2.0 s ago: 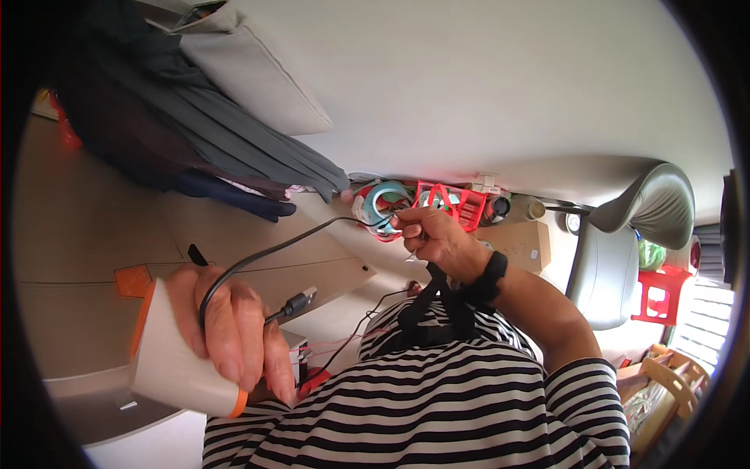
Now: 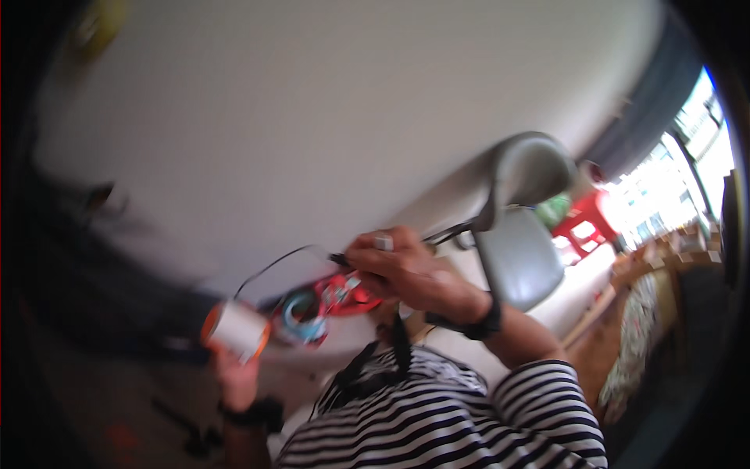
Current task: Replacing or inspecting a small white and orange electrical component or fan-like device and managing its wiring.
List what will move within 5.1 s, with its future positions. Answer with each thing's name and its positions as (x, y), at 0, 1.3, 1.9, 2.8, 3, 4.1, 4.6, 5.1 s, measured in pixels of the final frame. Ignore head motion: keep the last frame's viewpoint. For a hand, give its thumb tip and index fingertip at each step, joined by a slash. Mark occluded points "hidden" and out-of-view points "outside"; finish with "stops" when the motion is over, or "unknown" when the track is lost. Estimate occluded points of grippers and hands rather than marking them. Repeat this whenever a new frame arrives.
white and orange mini fan: (237, 331) (234, 353) (226, 353) (226, 367) (228, 363) (257, 348) (279, 341) (301, 350)
black USB cable: (287, 254) (240, 301) (236, 301) (237, 308) (238, 310) (275, 308) (295, 315) (313, 335)
white multi-head charging cable: (383, 243) (306, 333) (295, 336) (291, 344) (286, 339) (310, 325) (320, 323) (334, 322)
left hand: (212, 343)/(220, 313) (265, 378)/(240, 328) (236, 384)/(233, 334) (257, 385)/(226, 340) (260, 377)/(227, 334) (279, 367)/(258, 323) (284, 359)/(285, 326) (291, 353)/(306, 344)
right hand: (359, 275)/(351, 265) (284, 350)/(295, 364) (273, 354)/(285, 374) (268, 354)/(276, 368) (268, 349)/(277, 362) (291, 339)/(304, 355) (305, 332)/(310, 348) (324, 334)/(329, 344)

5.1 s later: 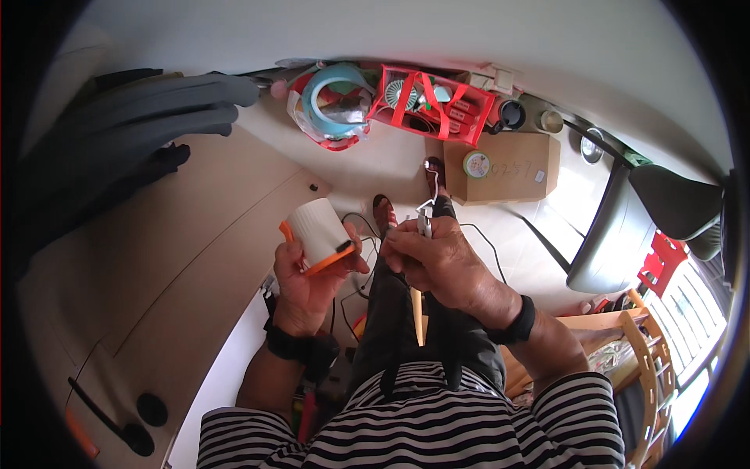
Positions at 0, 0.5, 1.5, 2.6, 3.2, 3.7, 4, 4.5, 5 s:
white and orange mini fan: (319, 234) (346, 239) (343, 248) (355, 251) (358, 249) (362, 240) (364, 241) (361, 253) (362, 245)
black USB cable: (360, 217) (383, 185) (386, 203) (418, 204) stops
white multi-head charging cable: (424, 218) (415, 228) (491, 174) (507, 94) (506, 96) (508, 118) (487, 108) (482, 101) (478, 113)
left hand: (294, 242)/(335, 217) (366, 267)/(355, 215) (351, 271)/(347, 236) (363, 279)/(359, 233) (372, 272)/(363, 232) (376, 259)/(368, 231) (378, 263)/(371, 231) (374, 282)/(369, 237) (374, 265)/(370, 236)
right hand: (391, 240)/(386, 259) (388, 246)/(395, 263) (584, 186)/(550, 222) (547, 55)/(524, 62) (523, 61)/(502, 70) (528, 90)/(503, 110) (507, 87)/(491, 100) (482, 103)/(477, 104) (484, 110)/(483, 115)

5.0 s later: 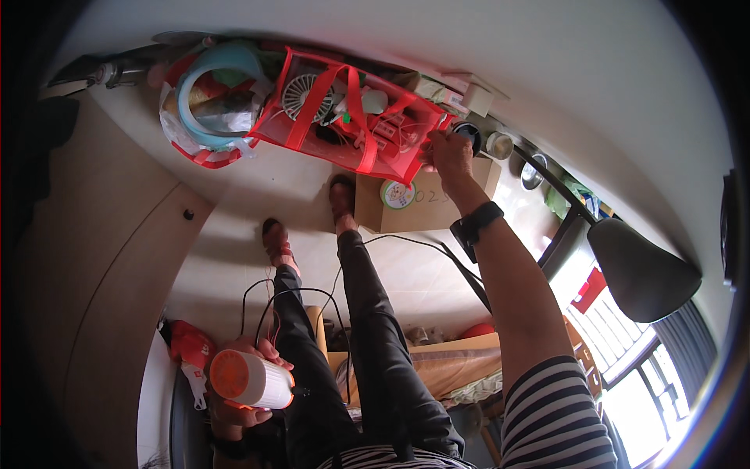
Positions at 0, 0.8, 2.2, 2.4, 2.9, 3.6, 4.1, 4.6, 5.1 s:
white and orange mini fan: (251, 380) (243, 371) (262, 376) (260, 377) (254, 374) (251, 370) (254, 373) (262, 372) (271, 372)
black USB cable: (330, 299) (324, 289) (341, 289) (340, 292) (332, 292) (327, 286) (335, 292) (342, 287) (350, 289)
white multi-head charging cable: (420, 135) (401, 132) (434, 179) (421, 193) (424, 206) (351, 183) (346, 149) (331, 145) (342, 142)
left hand: (276, 416)/(259, 357) (255, 399)/(249, 348) (283, 411)/(272, 353) (281, 410)/(268, 353) (274, 407)/(259, 350) (271, 407)/(258, 347) (276, 408)/(259, 348) (283, 405)/(266, 346) (282, 390)/(274, 350)
right hand: (430, 132)/(426, 139) (414, 121)/(410, 119) (425, 224)/(422, 206) (434, 236)/(431, 212) (448, 255)/(451, 220) (385, 185)/(368, 182) (380, 154)/(365, 159) (339, 161)/(332, 157) (318, 166)/(319, 152)

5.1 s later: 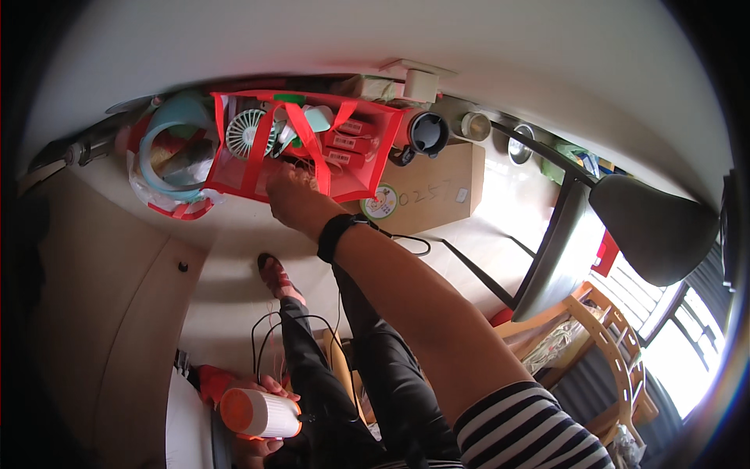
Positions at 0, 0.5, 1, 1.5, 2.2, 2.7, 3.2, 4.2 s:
white and orange mini fan: (260, 414) (246, 372) (263, 381) (220, 348) (283, 413) (268, 411) (211, 419) (270, 355)
black USB cable: (325, 321) (325, 271) (385, 287) (316, 280) (382, 316) (453, 331) (385, 198) (342, 205)
left hand: (271, 430)/(262, 392) (257, 398)/(248, 343) (290, 420)/(271, 350) (203, 375)/(236, 319) (305, 450)/(304, 396) (277, 441)/(281, 383) (199, 431)/(209, 395) (297, 382)/(273, 328)
right hand: (281, 198)/(279, 184) (378, 167)/(370, 168) (348, 258)/(342, 280) (329, 299)/(320, 313) (301, 344)/(304, 352) (385, 247)/(369, 255) (407, 138)/(393, 147) (417, 112)/(412, 107)

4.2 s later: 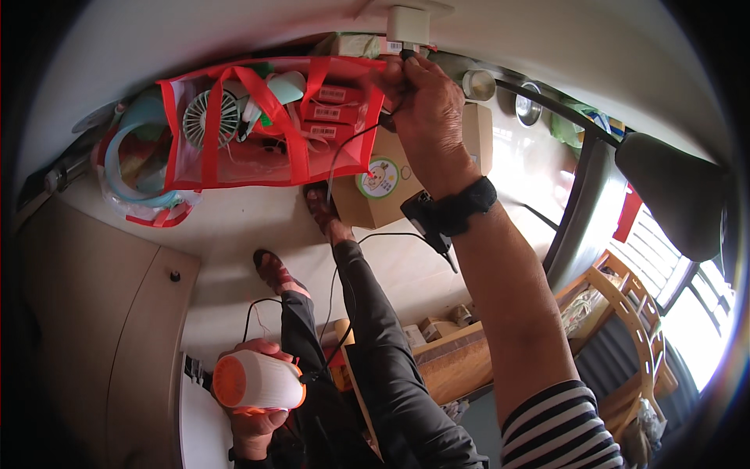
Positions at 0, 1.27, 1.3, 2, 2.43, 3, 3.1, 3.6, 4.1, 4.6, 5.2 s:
white and orange mini fan: (259, 382) (307, 301) (305, 298) (305, 286) (310, 284) (307, 278) (297, 287) (270, 284) (257, 249) (252, 203) (301, 218)
black USB cable: (330, 188) (350, 219) (349, 220) (368, 208) (374, 203) (374, 203) (369, 204) (355, 195) (398, 200) (401, 172) (384, 229)
left hand: (293, 412)/(260, 348) (315, 320)/(312, 274) (310, 318)/(310, 271) (300, 303)/(306, 261) (303, 300)/(313, 262) (311, 299)/(310, 257) (303, 306)/(293, 263) (282, 316)/(269, 257) (265, 293)/(263, 215) (196, 225)/(296, 185) (293, 241)/(310, 199)
right hand: (411, 63)/(404, 58) (402, 69)/(406, 76) (400, 74)/(402, 81) (425, 53)/(405, 62) (419, 47)/(401, 54) (422, 55)/(398, 60) (409, 63)/(384, 73) (409, 47)/(390, 49) (439, 215)/(426, 200) (515, 190)/(543, 140) (379, 233)/(389, 152)

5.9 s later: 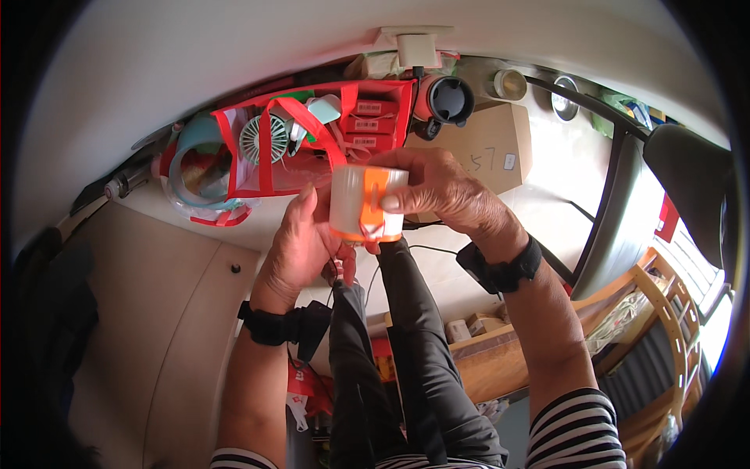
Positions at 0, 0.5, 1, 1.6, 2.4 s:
white and orange mini fan: (367, 203) (366, 141) (372, 134) (358, 121) (360, 124)
black USB cable: (425, 224) (424, 220) (419, 210) (406, 178) (427, 109)
left hand: (306, 179)/(367, 185) (299, 211)/(319, 195) (241, 205)/(267, 179) (278, 213)/(293, 196) (303, 203)/(314, 193)
right hand: (380, 207)/(370, 175) (367, 150)/(367, 133) (364, 132)/(374, 132) (356, 145)/(371, 119) (369, 139)/(363, 105)

